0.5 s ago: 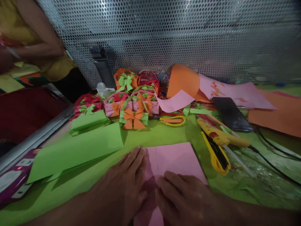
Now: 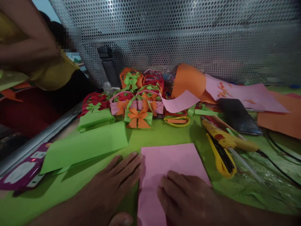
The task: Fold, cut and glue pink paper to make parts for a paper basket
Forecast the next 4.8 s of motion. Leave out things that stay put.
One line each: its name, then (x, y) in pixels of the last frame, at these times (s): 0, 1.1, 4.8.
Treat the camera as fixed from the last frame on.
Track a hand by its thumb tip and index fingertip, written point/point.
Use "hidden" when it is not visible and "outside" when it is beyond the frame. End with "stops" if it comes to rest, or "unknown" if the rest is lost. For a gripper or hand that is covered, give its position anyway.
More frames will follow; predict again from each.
pink paper sheet: (169, 179) (176, 200) (171, 194)
yellow hot glue gun: (225, 139) (225, 139) (182, 152)
left hand: (136, 223)/(146, 170) (152, 165)/(158, 162) (154, 178)/(158, 168)
right hand: (164, 200)/(160, 193) (172, 205)/(165, 199) (196, 170)/(183, 161)

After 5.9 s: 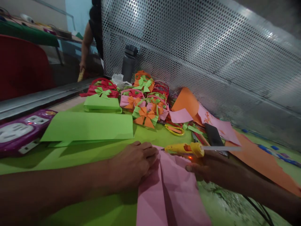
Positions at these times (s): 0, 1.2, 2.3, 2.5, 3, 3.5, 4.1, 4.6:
pink paper sheet: (167, 187) (168, 185) (169, 180) (169, 179) (169, 177) (168, 176) (168, 182) (165, 185)
yellow hot glue gun: (188, 149) (218, 154) (203, 147) (199, 144) (194, 144) (194, 137) (198, 140) (201, 141)
left hand: (155, 169)/(157, 162) (153, 160)/(158, 160) (150, 157)/(155, 154) (149, 156)/(156, 154) (149, 156)/(155, 154) (148, 156)/(154, 156) (150, 157)/(153, 160) unknown
right hand: (184, 168)/(179, 166) (215, 161)/(222, 167) (219, 160)/(207, 142) (211, 155)/(205, 140) (208, 151)/(201, 142) (211, 146)/(200, 135) (203, 144)/(200, 139) (192, 158)/(181, 156)

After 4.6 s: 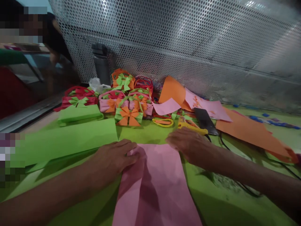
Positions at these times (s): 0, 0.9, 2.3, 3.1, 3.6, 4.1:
pink paper sheet: (153, 181) (139, 192) (143, 152) (134, 149) stops
right hand: (180, 147)/(170, 148) (169, 176)/(169, 177) (174, 156)/(167, 136) (182, 163)/(170, 157) (173, 165)/(170, 169) (175, 167)/(170, 172)

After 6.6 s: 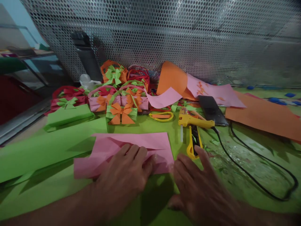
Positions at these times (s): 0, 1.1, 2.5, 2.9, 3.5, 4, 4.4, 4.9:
pink paper sheet: (128, 154) (127, 153) (126, 153) (126, 153) (127, 153) (130, 162) (140, 173) (146, 191)
left hand: (152, 167)/(153, 157) (153, 167)/(151, 159) (146, 161)/(146, 167) (147, 161)/(148, 164) (144, 164)/(150, 163) (134, 171)/(153, 162) (141, 169)/(160, 151) (149, 124)/(147, 121)
right hand: (161, 194)/(169, 176) (167, 193)/(173, 174) (157, 175)/(166, 159) (158, 174)/(161, 156) (160, 168)/(166, 157) (177, 155)/(168, 144) (176, 148)/(175, 119) (170, 138)/(159, 117)

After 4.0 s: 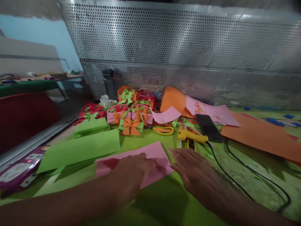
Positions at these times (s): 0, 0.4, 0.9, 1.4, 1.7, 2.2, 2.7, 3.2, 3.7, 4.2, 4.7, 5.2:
pink paper sheet: (136, 166) (145, 172) (149, 187) (146, 192) (147, 189) (149, 187) (149, 193) (149, 193) (149, 196) (148, 196) (150, 194) (146, 196)
left hand: (140, 173)/(155, 169) (146, 168)/(161, 156) (154, 134)/(152, 132) (152, 157)/(144, 154) (152, 156)/(142, 154) (154, 154)/(155, 153) (148, 158)/(153, 163) (148, 161)/(155, 164) (149, 160)/(157, 163) (157, 164)/(159, 168) (157, 171)/(164, 180) (156, 166)/(162, 174)
right hand: (174, 162)/(168, 152) (173, 154)/(174, 132) (169, 146)/(161, 130) (163, 150)/(157, 143) (165, 154)/(159, 151) (162, 160)/(155, 154) (163, 160)/(153, 154) (165, 161)/(155, 154) (164, 161)/(153, 156) (168, 163)/(156, 154) (169, 166)/(156, 154) (166, 171)/(160, 166)

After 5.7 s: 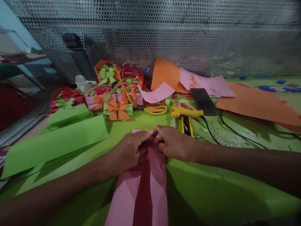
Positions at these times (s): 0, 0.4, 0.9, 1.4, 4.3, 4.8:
pink paper sheet: (142, 178) (142, 180) (141, 183) (141, 182) (142, 179) (150, 174)
left hand: (146, 146)/(154, 145) (148, 146)/(152, 153) (147, 145)/(151, 152) (150, 144)/(153, 153) (160, 151)/(156, 147) (154, 149)/(151, 142)
right hand: (161, 146)/(152, 141) (159, 147)/(153, 138) (166, 155)/(159, 146) (169, 158)/(161, 148) (172, 160)/(162, 160) unknown

